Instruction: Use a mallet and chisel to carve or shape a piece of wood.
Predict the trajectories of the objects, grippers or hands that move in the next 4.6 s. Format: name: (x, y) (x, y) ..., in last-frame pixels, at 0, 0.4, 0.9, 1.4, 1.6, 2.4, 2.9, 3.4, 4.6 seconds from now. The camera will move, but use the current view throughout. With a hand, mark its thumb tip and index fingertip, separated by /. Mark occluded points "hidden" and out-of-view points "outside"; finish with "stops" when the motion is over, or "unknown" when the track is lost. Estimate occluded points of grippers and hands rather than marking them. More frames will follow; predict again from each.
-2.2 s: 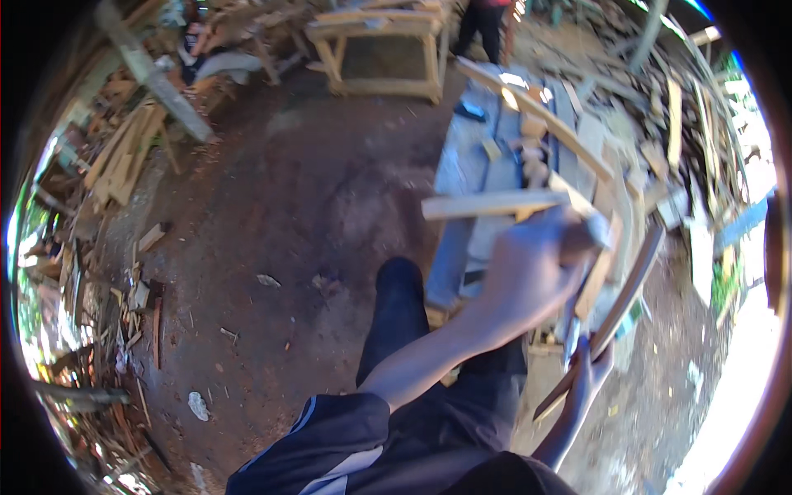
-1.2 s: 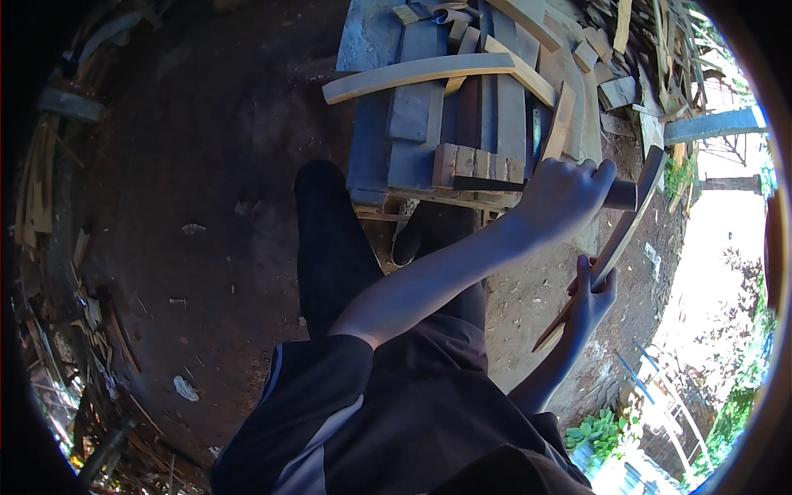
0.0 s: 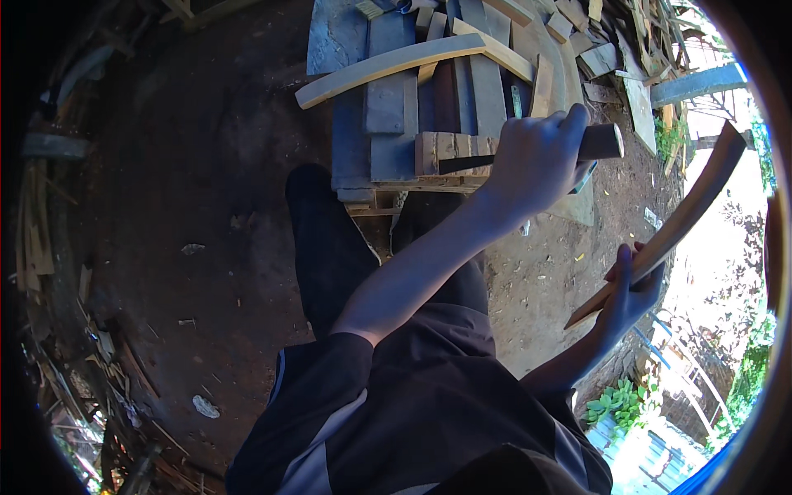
curved wooden stick (makeshift mallet): (668, 238) (638, 208) (629, 182) (643, 222) (665, 236) (675, 223) (656, 212) (649, 215) (664, 225)
left hand: (590, 153)/(574, 133) (571, 150)/(560, 120) (579, 156)/(563, 136) (584, 147)/(567, 130) (584, 153)/(568, 138) (587, 156)/(571, 138) (585, 157)/(569, 141) stops
right hand: (624, 245)/(635, 246) (598, 239)/(625, 241) (614, 216)/(632, 211) (616, 242)/(634, 243) (634, 240)/(648, 242) (640, 236)/(654, 231) (625, 229)/(643, 228) (627, 219)/(631, 220) (642, 218)/(645, 226)

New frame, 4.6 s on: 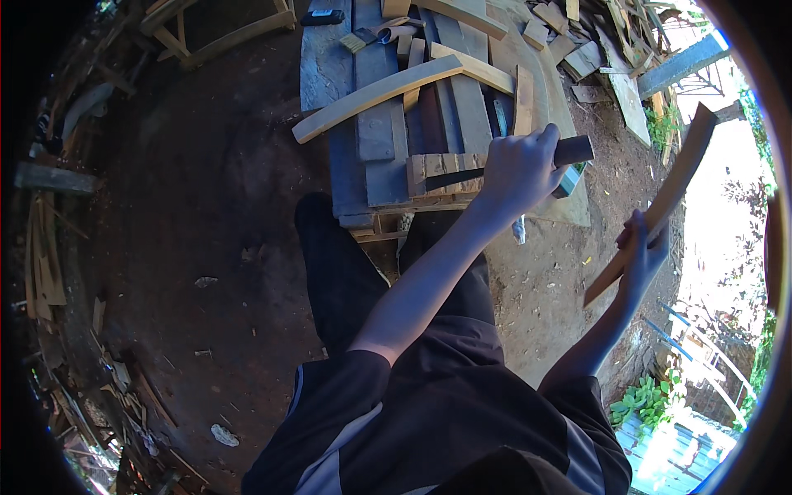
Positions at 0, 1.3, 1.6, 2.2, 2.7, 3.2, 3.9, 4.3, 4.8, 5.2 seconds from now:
chisel with dark wooden handle: (509, 166) (501, 171) (504, 143) (499, 139) (488, 138) (497, 145) (501, 146) (505, 148) (503, 156) (504, 158)
curved wooden stick (makeshift mallet): (658, 213) (627, 236) (589, 202) (569, 196) (590, 177) (631, 181) (662, 210) (664, 195) (605, 173) (593, 187)
left hand: (566, 162)/(549, 149) (558, 169)/(548, 153) (558, 136)/(536, 127) (554, 123)/(529, 118) (539, 124)/(521, 114) (552, 139)/(535, 121) (555, 137)/(537, 123) (564, 142)/(544, 130) (559, 154)/(544, 141) (558, 162)/(547, 145)
right hand: (636, 210)/(640, 218) (610, 231)/(621, 237) (578, 219)/(594, 219) (561, 219)/(582, 216) (577, 193)/(594, 196) (614, 184)/(615, 187) (645, 201)/(642, 204) (640, 189)/(640, 202) (600, 197)/(610, 204) (580, 208)/(589, 201)

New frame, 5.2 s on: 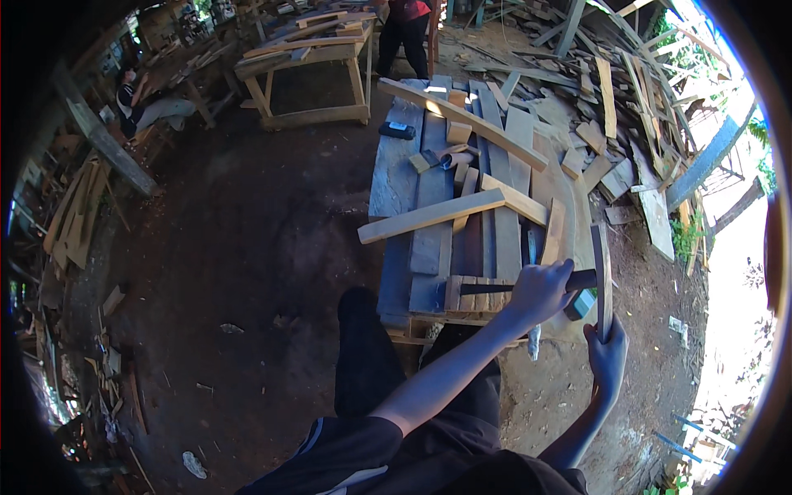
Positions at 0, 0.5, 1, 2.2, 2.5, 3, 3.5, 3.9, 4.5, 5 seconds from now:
curved wooden stick (makeshift mallet): (604, 309) (600, 315) (593, 307) (637, 336) (617, 326) (581, 339) (619, 350) (642, 350) (631, 347) (626, 358)
right hand: (590, 329)/(599, 322) (584, 333)/(592, 332) (575, 318)/(582, 319) (627, 329)/(627, 334) (596, 343)/(602, 344) (563, 349)/(583, 355) (607, 334)/(609, 347) (651, 332)/(645, 338) (637, 330)/(633, 341) (634, 338)/(627, 344)

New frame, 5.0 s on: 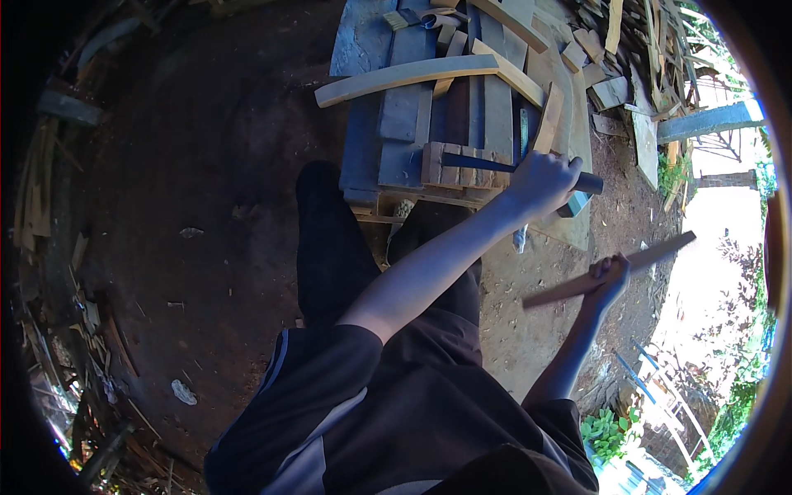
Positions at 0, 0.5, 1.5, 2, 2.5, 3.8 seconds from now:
chisel with dark wooden handle: (522, 171) (518, 171) (518, 172) (525, 141) (525, 130) (520, 142)
curved wooden stick (makeshift mallet): (611, 271) (589, 265) (590, 261) (576, 252) (575, 253) (578, 245)
left hand: (571, 191)/(570, 170) (567, 187)/(565, 169) (568, 193)/(567, 175) (582, 147)/(570, 131) (584, 130)/(568, 113) (574, 149)/(552, 132)
right hand: (622, 253)/(614, 257) (582, 251)/(584, 260) (580, 249)/(579, 257) (567, 237)/(567, 245) (564, 238)/(565, 247) (562, 233)/(565, 242)

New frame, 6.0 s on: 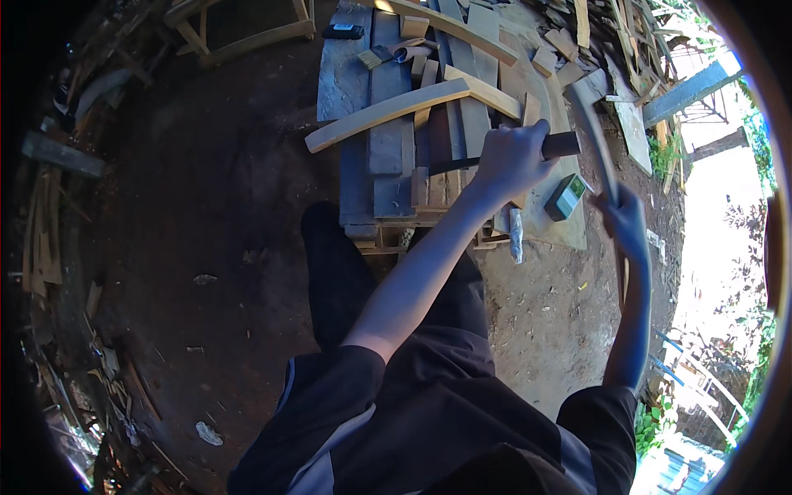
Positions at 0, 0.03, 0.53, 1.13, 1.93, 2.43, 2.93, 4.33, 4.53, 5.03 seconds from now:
chisel with dark wooden handle: (505, 155) (505, 156) (506, 159) (506, 163) (510, 165) (497, 169) stops
curved wooden stick (makeshift mallet): (611, 192) (625, 190) (650, 209) (644, 208) (603, 236) (604, 244) (566, 242) (592, 231) (568, 234) (571, 257)
left hand: (558, 157)/(543, 140) (557, 158)/(542, 140) (557, 161)/(545, 146) (555, 165)/(546, 149) (557, 172)/(550, 158) (543, 178)/(538, 163) (546, 175)/(540, 163) (541, 176)/(532, 164) (539, 169)/(529, 160) (542, 175)/(534, 166)
right hand: (628, 186)/(623, 190) (628, 185)/(623, 190) (641, 189)/(639, 194) (633, 193)/(631, 198) (600, 218)/(596, 222) (590, 232)/(594, 239) (558, 232)/(556, 239) (582, 228)/(581, 227) (560, 239)/(559, 241) (569, 239)/(571, 241)

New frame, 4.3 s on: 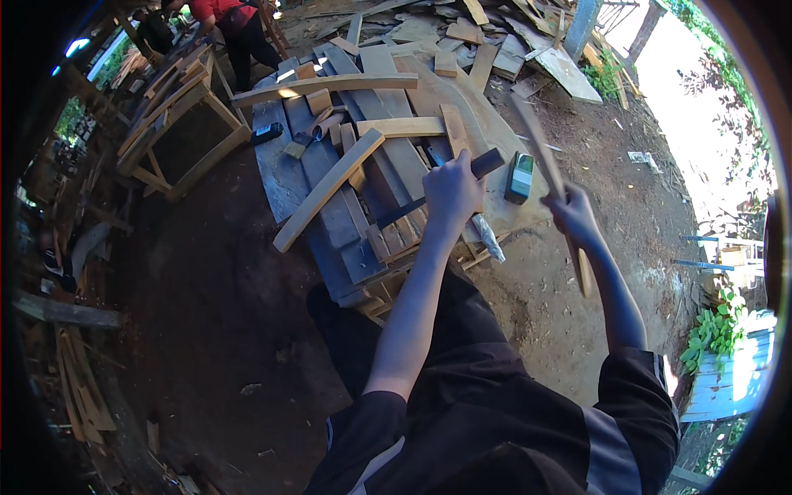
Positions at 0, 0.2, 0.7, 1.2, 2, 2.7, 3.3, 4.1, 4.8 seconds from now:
chisel with dark wooden handle: (441, 191) (435, 191) (442, 191) (445, 192) (414, 192) (336, 174) (367, 155) hidden hidden
curved wooden stick (makeshift mallet): (558, 194) (538, 210) (552, 228) (590, 206) (560, 219) (541, 224) (543, 232) (509, 244) (479, 239)
left hand: (481, 174)/(468, 169) (477, 169)/(463, 166) (484, 172)/(471, 169) (486, 175)/(475, 170) (447, 155)/(429, 164) (351, 130)/(350, 150) (387, 123)/(381, 140) (412, 258)/(399, 213) (412, 257)/(383, 234)
right hand: (547, 198)/(547, 196) (532, 219)/(534, 220) (540, 214)/(544, 215) (582, 194)/(579, 198) (541, 218)/(549, 223) (521, 237)/(532, 233) (524, 241)/(536, 242) (500, 260)/(516, 240) (475, 262)/(492, 240)

